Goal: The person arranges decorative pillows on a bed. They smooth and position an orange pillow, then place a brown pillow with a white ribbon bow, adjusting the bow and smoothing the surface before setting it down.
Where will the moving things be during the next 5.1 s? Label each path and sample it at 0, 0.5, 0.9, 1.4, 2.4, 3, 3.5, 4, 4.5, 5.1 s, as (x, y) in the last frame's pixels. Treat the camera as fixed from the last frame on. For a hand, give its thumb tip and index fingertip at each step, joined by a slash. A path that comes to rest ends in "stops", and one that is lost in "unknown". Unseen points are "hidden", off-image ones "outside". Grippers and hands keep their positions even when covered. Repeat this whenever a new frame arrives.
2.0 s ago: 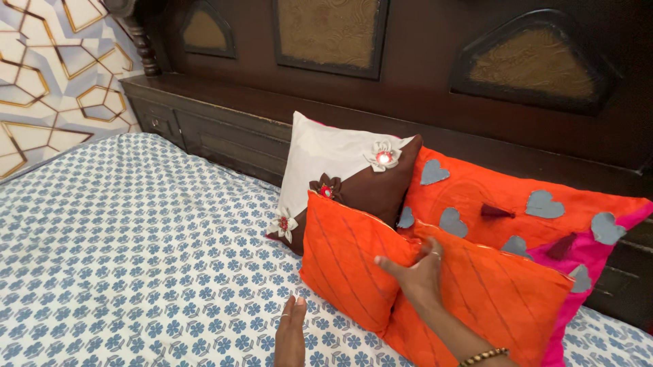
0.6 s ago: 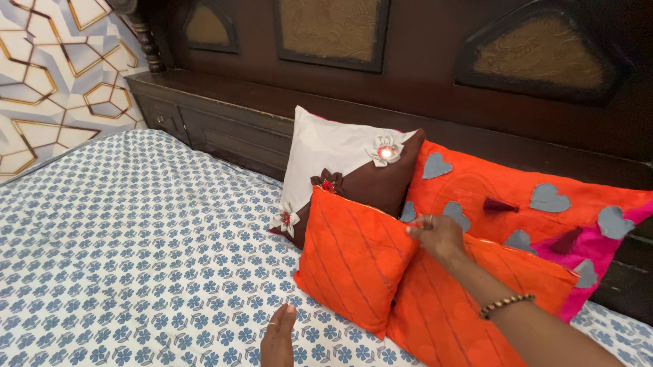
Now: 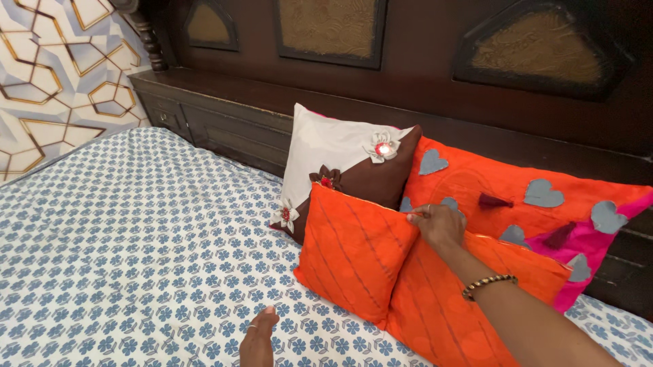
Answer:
small orange striped pillow: (354, 255) (276, 361) stops
larger orange striped pillow: (467, 303) (470, 304) (466, 305) (460, 300) outside stops
left hand: (268, 314)/(274, 313) (297, 307)/(294, 304) (303, 301)/(301, 302) (304, 301)/(304, 294) outside outside unknown
right hand: (410, 215)/(415, 214) (483, 267)/(511, 244) (525, 276)/(532, 268) (508, 286)/(528, 252) outside/(308, 364) outside unknown

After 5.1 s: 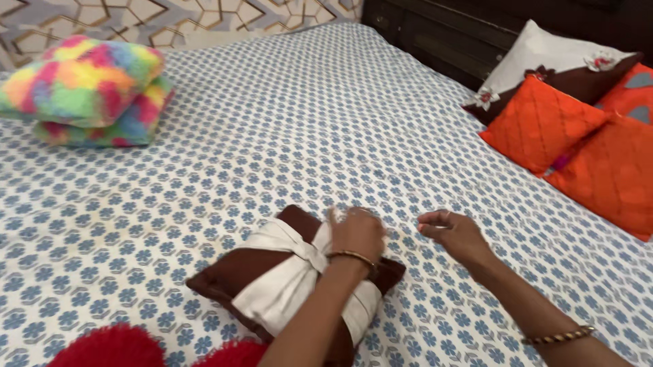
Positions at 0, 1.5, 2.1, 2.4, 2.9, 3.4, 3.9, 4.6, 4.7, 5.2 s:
brown pillow with white bow: (304, 267) (463, 261) (463, 270) (463, 265) (473, 268) (468, 267) (476, 272) stops
left hand: (380, 236)/(379, 237) (423, 269)/(408, 233) (437, 267)/(428, 262) (423, 260)/(411, 256) (406, 250)/(399, 248) (403, 285)/(398, 261) (396, 285)/(400, 271) (456, 333)/(437, 329) (462, 342)/(449, 336) (453, 340)/(431, 318)
right hand: (419, 229)/(420, 225) (487, 266)/(493, 252) (466, 277)/(485, 284) (477, 271)/(492, 283) (508, 274)/(509, 275) (506, 308)/(515, 292) (529, 300)/(526, 292) (472, 319)/(486, 320) (482, 318)/(488, 325) (507, 360)/(518, 338)

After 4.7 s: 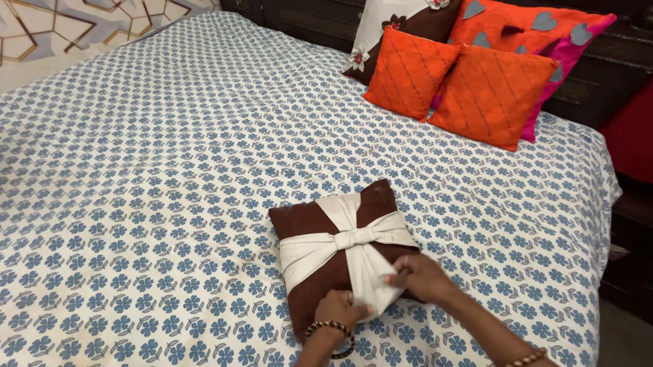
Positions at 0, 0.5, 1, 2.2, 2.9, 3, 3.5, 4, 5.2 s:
left hand: (374, 310)/(363, 309) (368, 310)/(348, 297) (360, 303)/(352, 296) (365, 305)/(354, 298) (376, 310)/(366, 308) (368, 294)/(353, 294) (344, 240)/(324, 239) (349, 245)/(335, 254) (348, 247)/(340, 253)
right hand: (384, 280)/(392, 283) (412, 310)/(415, 285) (447, 277)/(450, 281) (432, 284)/(443, 280) (384, 302)/(394, 294) (387, 292)/(399, 289) (361, 210)/(364, 218) (354, 214)/(360, 221) (354, 209)/(362, 219)

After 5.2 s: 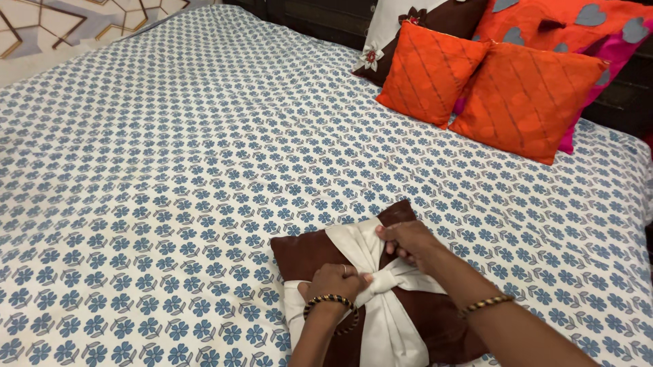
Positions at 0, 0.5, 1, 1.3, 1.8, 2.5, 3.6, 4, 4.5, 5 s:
brown pillow with white bow: (377, 286) (381, 286) (371, 286) (367, 285) (377, 298) (382, 310) (392, 279) (393, 270) (400, 268) (389, 269)
left hand: (372, 279)/(362, 284) (376, 274)/(358, 290) (344, 255)/(330, 239) (339, 249)/(317, 233) (284, 235)/(283, 249) (323, 211)/(294, 210) (369, 298)/(330, 255) (358, 301)/(310, 269) (342, 299)/(316, 297) (329, 299)/(304, 293)
right hand: (377, 232)/(386, 244) (367, 236)/(382, 216) (367, 240)/(365, 232) (366, 236)/(374, 222) (402, 221)/(408, 224) (459, 233)/(459, 235) (429, 300)/(456, 266) (407, 293)/(434, 257) (423, 350)/(436, 298) (414, 348)/(425, 297)

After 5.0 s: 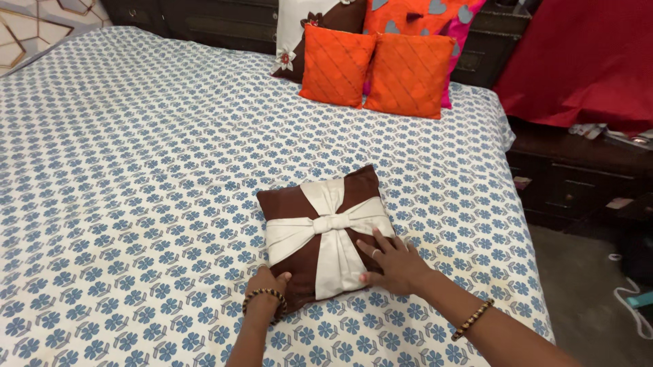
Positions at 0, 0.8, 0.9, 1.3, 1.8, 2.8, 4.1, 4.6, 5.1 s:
brown pillow with white bow: (330, 230) (318, 239) (311, 241) (306, 240) (311, 244) (298, 261) (309, 267) (319, 265) (313, 262)
left hand: (289, 274)/(267, 277) (283, 259)/(265, 237) (285, 246)/(266, 222) (302, 219)/(280, 204) (294, 213)/(271, 201) (251, 231)/(223, 239) (295, 232)/(275, 222) (299, 230)/(275, 220) (279, 237)/(253, 231)
right hand: (360, 280)/(361, 241) (381, 277)/(376, 260) (370, 260)/(370, 248) (314, 236)/(310, 211) (320, 204)/(327, 189) (330, 209)/(350, 199) (299, 243)/(304, 220) (321, 234)/(329, 212) (327, 215)/(338, 195)

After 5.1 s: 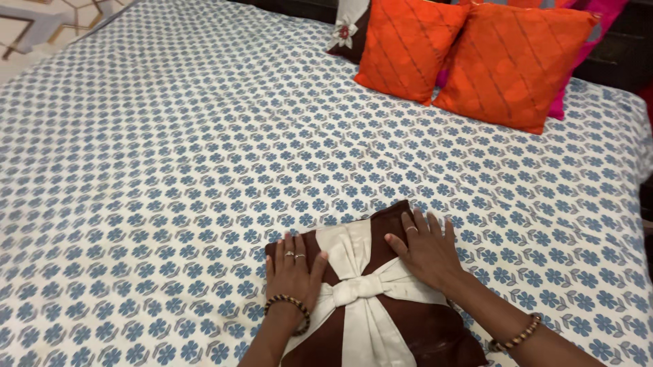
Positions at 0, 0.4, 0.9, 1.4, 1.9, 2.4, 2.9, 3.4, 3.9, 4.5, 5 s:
brown pillow with white bow: (359, 293) (355, 290) (355, 287) (352, 284) (351, 285) (364, 284) (380, 243) (369, 254) (372, 253) (378, 254) (380, 252)
left hand: (323, 254)/(294, 238) (276, 234)/(270, 250) (286, 229)/(271, 218) (331, 246)/(309, 225) (297, 246)/(274, 236) (301, 265)/(282, 287) (366, 229)/(335, 207) (333, 253)/(299, 238) (318, 237)/(284, 238) (344, 239)/(326, 241) (344, 228)/(308, 219)
right hand: (387, 238)/(403, 211) (340, 282)/(336, 257) (359, 276)/(358, 260) (360, 278)/(357, 259) (361, 278)/(356, 252) (409, 238)/(431, 229) (451, 224)/(480, 226) (368, 264)/(376, 225) (372, 259)/(380, 222) (380, 257)/(388, 222) (380, 262)/(388, 224)

